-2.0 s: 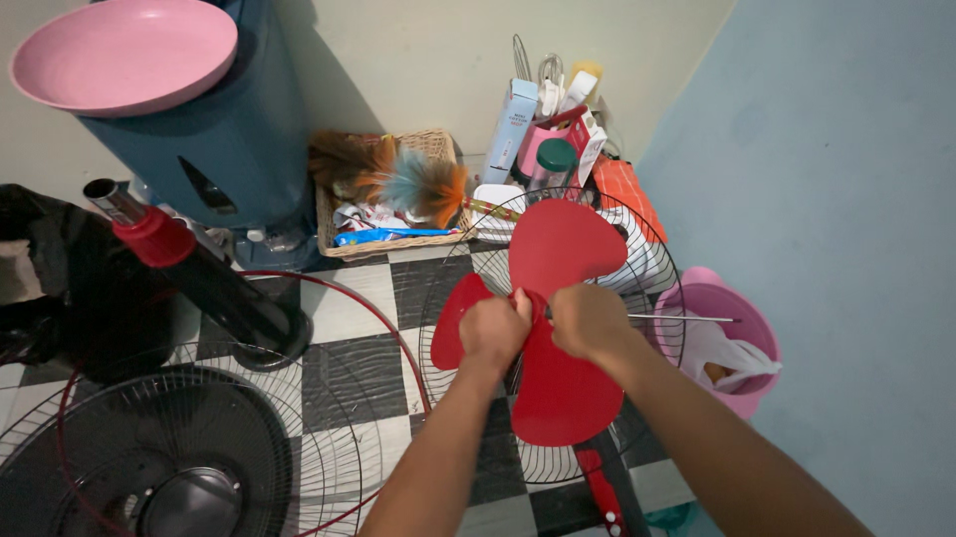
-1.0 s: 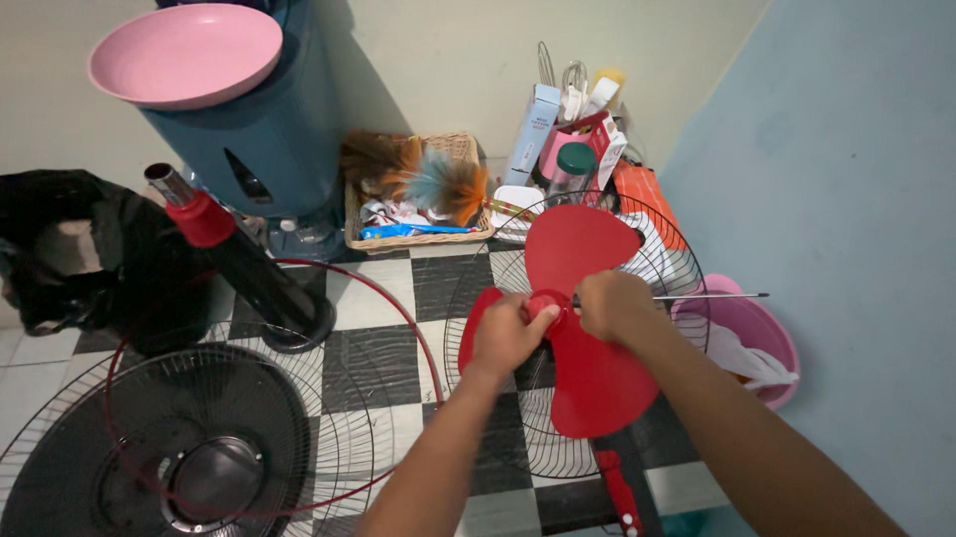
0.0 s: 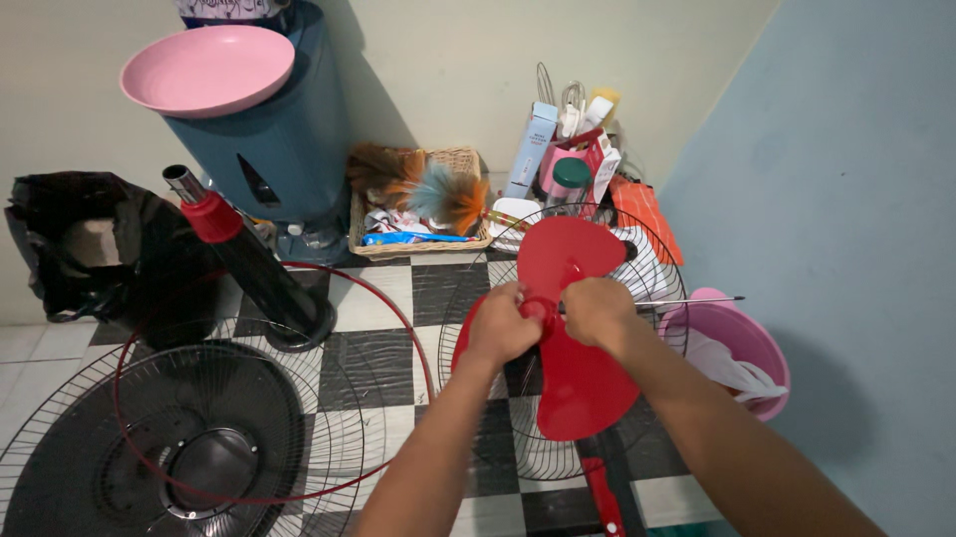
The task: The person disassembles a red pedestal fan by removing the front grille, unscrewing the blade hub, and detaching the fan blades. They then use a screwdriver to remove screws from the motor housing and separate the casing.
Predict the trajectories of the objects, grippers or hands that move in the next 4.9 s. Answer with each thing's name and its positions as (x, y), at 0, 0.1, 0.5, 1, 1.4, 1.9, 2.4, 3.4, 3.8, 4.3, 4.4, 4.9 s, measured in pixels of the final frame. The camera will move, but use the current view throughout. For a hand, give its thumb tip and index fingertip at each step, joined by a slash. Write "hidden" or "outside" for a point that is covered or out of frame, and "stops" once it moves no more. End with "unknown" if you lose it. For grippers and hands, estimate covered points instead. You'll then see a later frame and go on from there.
left hand: (535, 312)/(523, 290) (536, 307)/(514, 314) (536, 314)/(528, 290) (534, 313)/(524, 295) (530, 316)/(539, 311) (529, 313)/(538, 297) (537, 312)/(545, 300) (534, 308)/(519, 313) (539, 301)/(521, 300) (523, 314)/(536, 306) (525, 305)/(521, 291) (528, 312)/(535, 293)

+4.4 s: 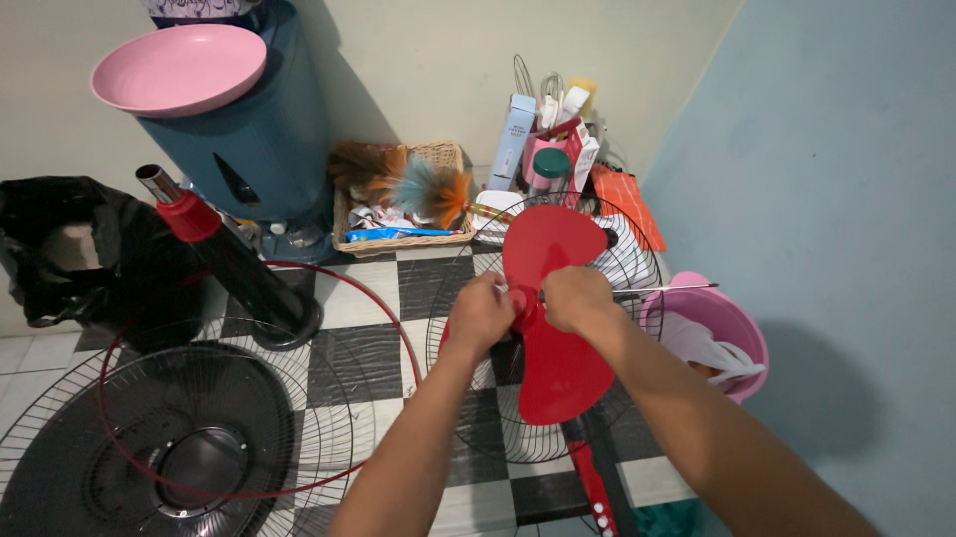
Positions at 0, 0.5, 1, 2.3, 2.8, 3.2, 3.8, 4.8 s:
left hand: (506, 296)/(501, 283) (508, 303)/(515, 284) (518, 302)/(500, 306) (517, 297)/(501, 303) (517, 297)/(499, 299) (509, 308)/(513, 290) (511, 304)/(509, 286) (515, 303)/(507, 300)

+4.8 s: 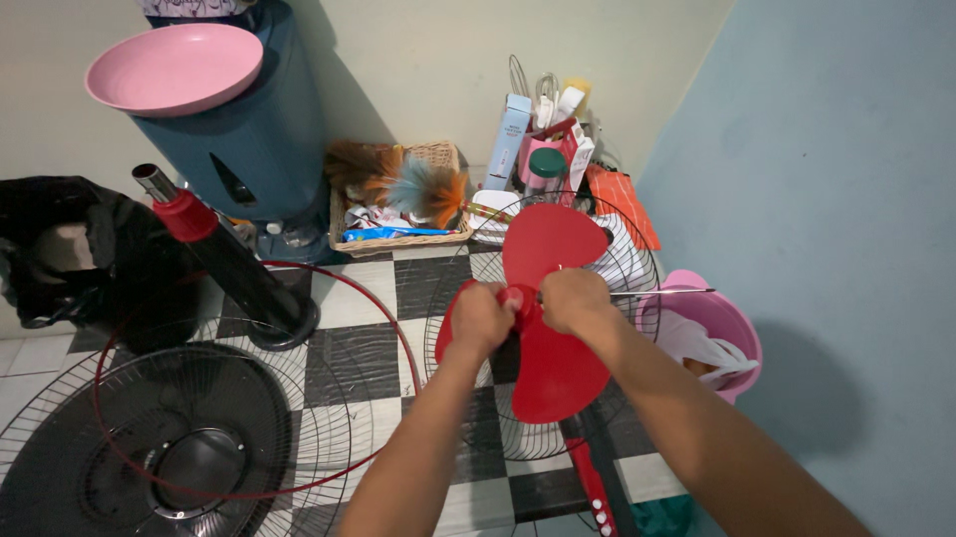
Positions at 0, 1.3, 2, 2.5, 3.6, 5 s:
small red blade cap: (511, 298) (512, 299) (511, 301) (510, 300) (375, 351) (382, 383)
black-handled screwdriver: (620, 294) (620, 295) (622, 295) (622, 295) (632, 297) (475, 280)
left hand: (514, 303)/(505, 300) (512, 301)/(499, 283) (513, 300)/(498, 301) (514, 300)/(504, 290) (378, 358)/(371, 349) (362, 325)/(377, 332)
right hand: (554, 309)/(557, 305) (557, 310)/(559, 306) (554, 310)/(560, 306) (556, 310)/(559, 306) (554, 310)/(562, 306) (416, 321)/(399, 306)

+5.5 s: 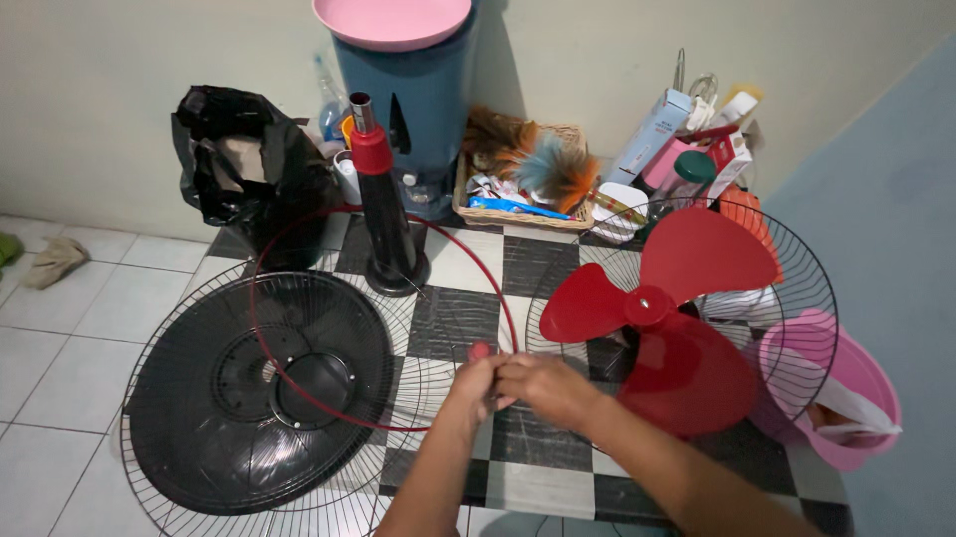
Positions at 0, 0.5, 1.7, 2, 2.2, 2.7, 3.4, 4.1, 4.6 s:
red three-blade fan propeller: (648, 306) (648, 306) (632, 310) (633, 309) (635, 309) (634, 310) (635, 310) (628, 307) (624, 307)
black-handled screwdriver: (534, 312) (481, 331) (488, 335) stops
left hand: (505, 355)/(511, 356) (494, 369)/(488, 364) (600, 315)/(610, 333) (608, 303)/(617, 326) (617, 301)/(620, 323) (622, 300)/(615, 320) (622, 302)/(618, 323) (616, 306)/(614, 321) (613, 309)/(615, 320)
right hand: (520, 392)/(500, 388) (545, 403)/(524, 384) (658, 302)/(655, 315) (638, 297)/(652, 317) (632, 298)/(650, 298) (634, 305)/(652, 300) (637, 308)/(659, 317) (637, 291)/(632, 314) (649, 280)/(641, 296)

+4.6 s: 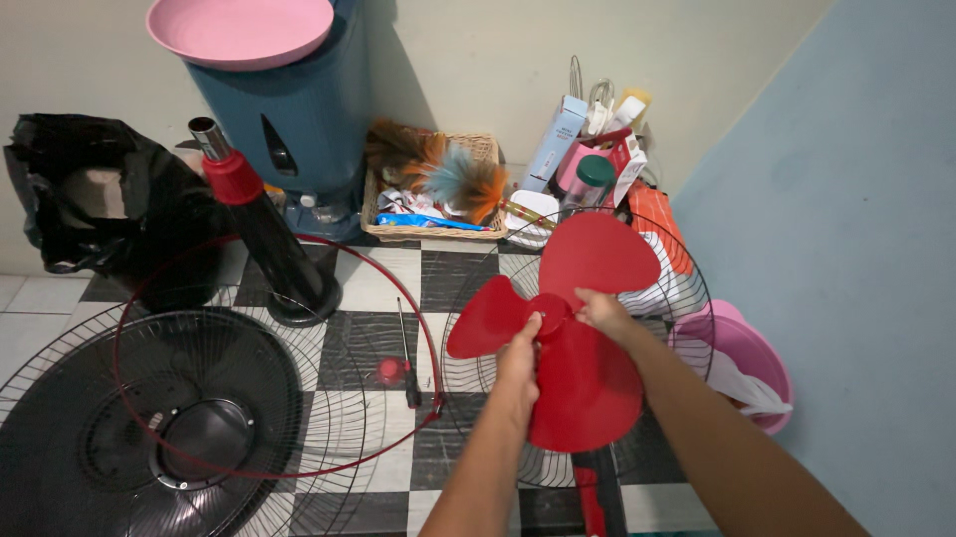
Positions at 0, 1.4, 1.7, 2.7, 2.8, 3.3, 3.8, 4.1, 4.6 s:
red three-blade fan propeller: (547, 315) (517, 262) (493, 290) (456, 310) (456, 312) (396, 352) (269, 397) (270, 400) (326, 391)
fan motor head with rear wire grille: (572, 346) (596, 343) (598, 330) (610, 338) (609, 338) (613, 347) (606, 356) stops
left hand: (537, 317)/(541, 327) (501, 256)/(528, 259) (477, 282)/(496, 277) (442, 312)/(449, 318) (445, 311)/(446, 321) (384, 353)/(383, 358) (255, 401)/(260, 408) (260, 401)/(263, 415) (263, 408)/(257, 420)
right hand: (574, 282)/(569, 298) (610, 314)/(599, 310) (616, 318)/(604, 307) (662, 290)/(659, 299) (661, 288)/(660, 302) (623, 304)/(628, 303) (622, 315)/(624, 305) (619, 323)/(631, 305) (615, 332)/(632, 325)

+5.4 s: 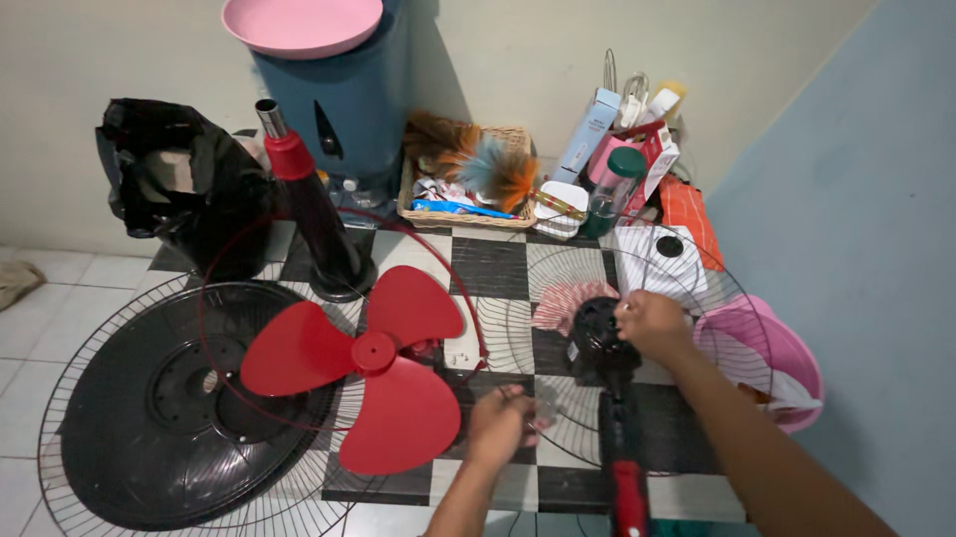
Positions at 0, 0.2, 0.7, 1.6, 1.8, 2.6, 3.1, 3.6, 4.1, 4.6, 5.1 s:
fan motor head with rear wire grille: (605, 334) (581, 319) (558, 312) stops
left hand: (524, 397)/(523, 390) (491, 372)/(499, 372) (460, 357)/(469, 362) (483, 389)/(452, 356) (482, 389)/(449, 358) (473, 385)/(447, 353) (477, 383)/(453, 355) stops
right hand: (620, 316)/(619, 318) (598, 298)/(593, 295) (616, 306)/(610, 300) (545, 308)/(573, 283) (549, 316)/(569, 295) (573, 321)/(559, 279) (561, 323)/(570, 296) (554, 324)/(560, 283) (547, 321)/(569, 286) (548, 319)/(578, 303) (547, 322)/(575, 291)

